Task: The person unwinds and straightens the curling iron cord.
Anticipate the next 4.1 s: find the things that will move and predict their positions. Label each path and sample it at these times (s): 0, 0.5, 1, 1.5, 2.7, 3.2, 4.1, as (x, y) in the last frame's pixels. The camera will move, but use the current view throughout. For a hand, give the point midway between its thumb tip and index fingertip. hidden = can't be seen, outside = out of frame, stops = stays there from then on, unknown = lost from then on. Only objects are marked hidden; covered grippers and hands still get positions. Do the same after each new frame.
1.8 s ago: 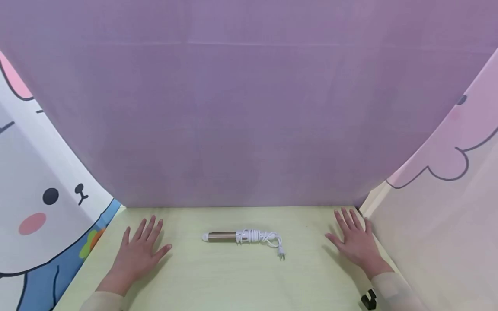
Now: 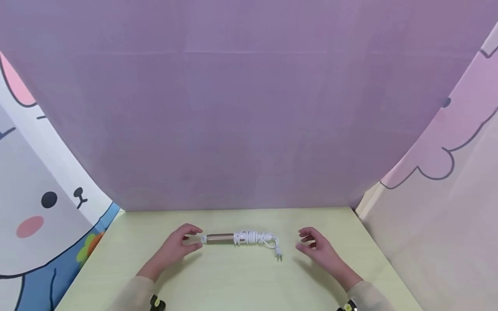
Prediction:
left hand: (200, 239) (210, 239) (214, 240) (216, 241) (214, 236) stops
right hand: (296, 240) (284, 249) (278, 252) (277, 253) (277, 245) (276, 243) (276, 240)

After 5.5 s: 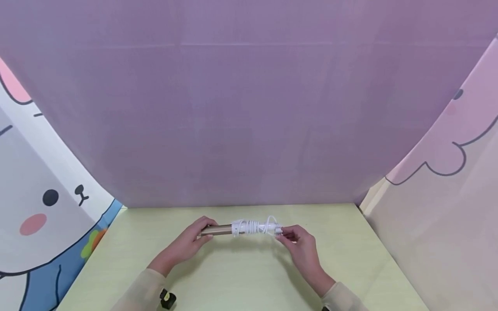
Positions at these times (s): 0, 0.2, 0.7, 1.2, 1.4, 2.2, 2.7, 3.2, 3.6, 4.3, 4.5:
white and gold curling iron with cord: (236, 228) (235, 227) (235, 229) (235, 229) (235, 232) (237, 237) (237, 240) (236, 240) (237, 240) (231, 231) (229, 229)

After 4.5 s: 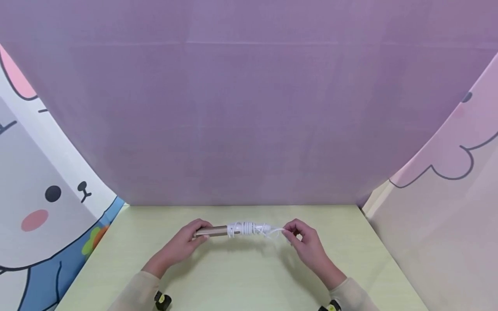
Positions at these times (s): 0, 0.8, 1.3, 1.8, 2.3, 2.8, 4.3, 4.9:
white and gold curling iron with cord: (231, 229) (228, 225) (230, 232) (226, 219) (226, 225) (228, 228) (224, 219) (225, 220)
left hand: (210, 233) (206, 229) (208, 233) (204, 224) (203, 228) (205, 229) (202, 222) (202, 223)
right hand: (282, 233) (274, 248) (284, 234) (278, 248) (283, 240) (292, 225) (291, 255) (290, 224)

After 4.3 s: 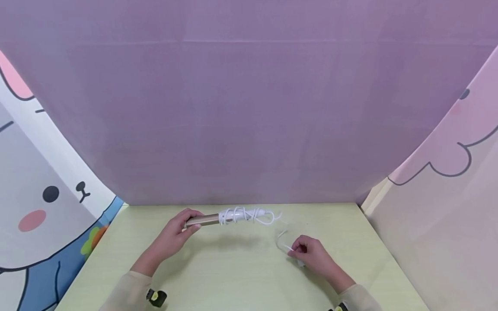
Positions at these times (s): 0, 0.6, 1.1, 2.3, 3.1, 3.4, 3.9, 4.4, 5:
white and gold curling iron with cord: (223, 218) (224, 219) (224, 221) (225, 226) (222, 217) (224, 224) (227, 232) (221, 215) (223, 221)
left hand: (201, 221) (201, 223) (202, 225) (202, 228) (199, 222) (201, 227) (204, 232) (199, 220) (200, 225)
right hand: (290, 254) (289, 223) (283, 228) (276, 232) (271, 258) (274, 239) (284, 222) (276, 247) (281, 237)

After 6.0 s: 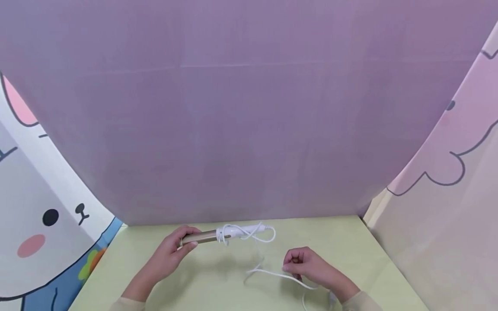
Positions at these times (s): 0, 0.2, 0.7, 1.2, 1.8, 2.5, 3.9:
right hand: (283, 270) (280, 266) (271, 252) (264, 255) (273, 242) (273, 267) (280, 268)

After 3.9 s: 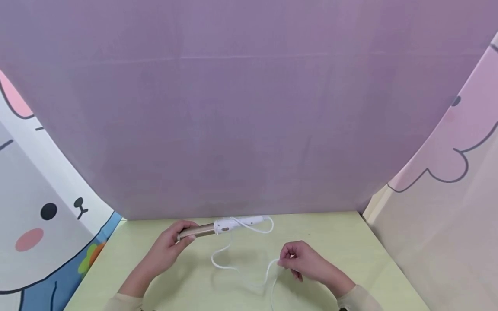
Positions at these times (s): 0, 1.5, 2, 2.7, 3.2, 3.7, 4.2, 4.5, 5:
white and gold curling iron with cord: (219, 226) (224, 267) (217, 269) (198, 231) (189, 220) (188, 222) (184, 230) (182, 240) (176, 249)
left hand: (195, 233) (199, 262) (192, 263) (175, 236) (166, 231) (164, 232) (161, 239) (160, 246) (153, 256)
right hand: (279, 264) (306, 197) (325, 191) (326, 198) (318, 217) (317, 225) (315, 229) (313, 234) (312, 242)

